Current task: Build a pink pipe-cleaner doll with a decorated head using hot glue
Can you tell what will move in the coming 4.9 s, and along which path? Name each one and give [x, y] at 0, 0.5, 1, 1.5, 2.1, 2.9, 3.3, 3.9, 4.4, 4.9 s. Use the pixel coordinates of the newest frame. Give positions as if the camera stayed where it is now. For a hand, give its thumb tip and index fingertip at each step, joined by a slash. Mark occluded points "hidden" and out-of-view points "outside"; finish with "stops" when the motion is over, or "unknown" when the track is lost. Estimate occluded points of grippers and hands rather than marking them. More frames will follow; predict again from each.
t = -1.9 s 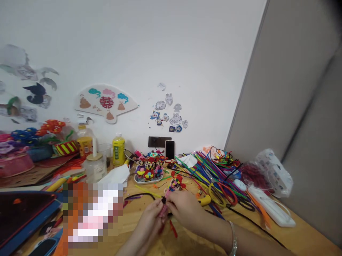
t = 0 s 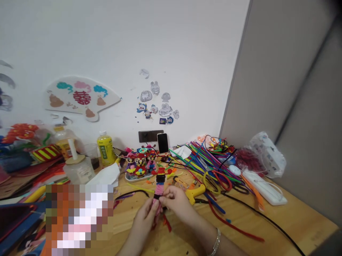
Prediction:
pink pipe-cleaner doll: [159, 192] [159, 197] stops
left hand: [161, 200]/[160, 211] [158, 200]/[160, 211] [157, 199]/[157, 209] [158, 199]/[157, 209] [160, 206]/[162, 215] [157, 200]/[161, 204] [157, 199]/[159, 199] [162, 208]/[161, 196] [161, 203]/[159, 189] [160, 204]/[161, 190]
right hand: [158, 199]/[163, 199] [160, 202]/[161, 198] [162, 200]/[161, 203] [163, 195]/[162, 201] [163, 201]/[158, 203] [160, 200]/[160, 202] [159, 204]/[156, 204] [164, 207]/[158, 207] [164, 200]/[162, 202] [164, 202]/[162, 207]

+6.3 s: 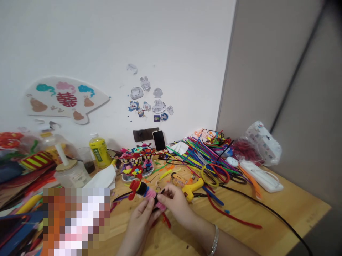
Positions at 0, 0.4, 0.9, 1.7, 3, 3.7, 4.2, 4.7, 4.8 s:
pink pipe-cleaner doll: [151, 196] [149, 196] [150, 197] [151, 204] [147, 198] [148, 198] stops
left hand: [158, 198]/[160, 197] [157, 200]/[159, 195] [158, 200]/[158, 210] [160, 207]/[162, 211] [156, 200]/[155, 207] [157, 202]/[156, 202] [156, 201]/[154, 204] stops

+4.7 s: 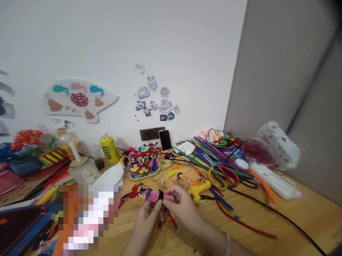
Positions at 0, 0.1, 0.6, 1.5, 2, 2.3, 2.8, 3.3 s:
pink pipe-cleaner doll: [154, 196] [155, 195] [157, 194] [156, 197] [155, 199] [152, 202] [154, 199] [153, 198]
left hand: [163, 200]/[161, 206] [163, 199]/[161, 207] [167, 203]/[163, 207] [157, 197]/[163, 196] [161, 198]/[165, 195] [161, 197]/[162, 205] [163, 196]/[166, 207] [166, 202]/[164, 204]
right hand: [165, 202]/[165, 197] [166, 202]/[164, 198] [168, 199]/[161, 195] [165, 211]/[162, 205] [166, 206]/[164, 208] [165, 205]/[162, 208] [168, 199]/[166, 203] [167, 199]/[164, 196]

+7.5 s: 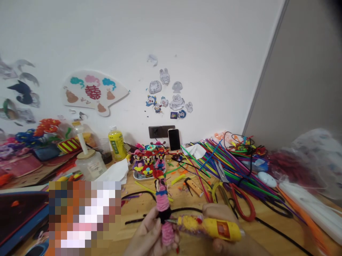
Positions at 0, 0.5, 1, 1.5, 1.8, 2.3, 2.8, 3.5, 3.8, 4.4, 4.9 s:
pink pipe-cleaner doll: hidden [169, 216] [182, 231] [186, 232] [187, 232] [186, 227] [184, 224] stops
yellow hot glue gun: [215, 228] [209, 185] [211, 190] stops
right hand: outside/[203, 239] [212, 189]/[211, 183] [188, 229]/[180, 184] [190, 228]/[189, 189] [189, 225]/[190, 190] [187, 219]/[192, 189] [185, 216]/[192, 188] [185, 218]/[193, 192] stops

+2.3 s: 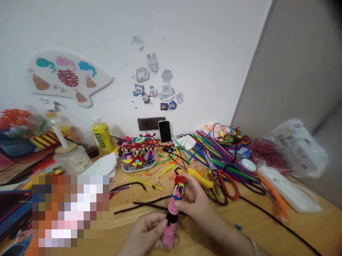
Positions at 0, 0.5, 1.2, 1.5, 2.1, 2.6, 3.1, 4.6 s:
left hand: [171, 222]/[174, 230] [169, 216]/[173, 223] [167, 218]/[168, 223] [166, 216]/[168, 219] [166, 215]/[166, 218] [168, 217]/[168, 223] [168, 217]/[168, 222] [164, 214]/[167, 221]
right hand: [174, 205]/[180, 178] [173, 202]/[180, 177] [173, 204]/[182, 180] [173, 201]/[182, 180] [174, 202]/[183, 179] [173, 204]/[182, 181] [171, 212]/[180, 179] [174, 214]/[181, 178]

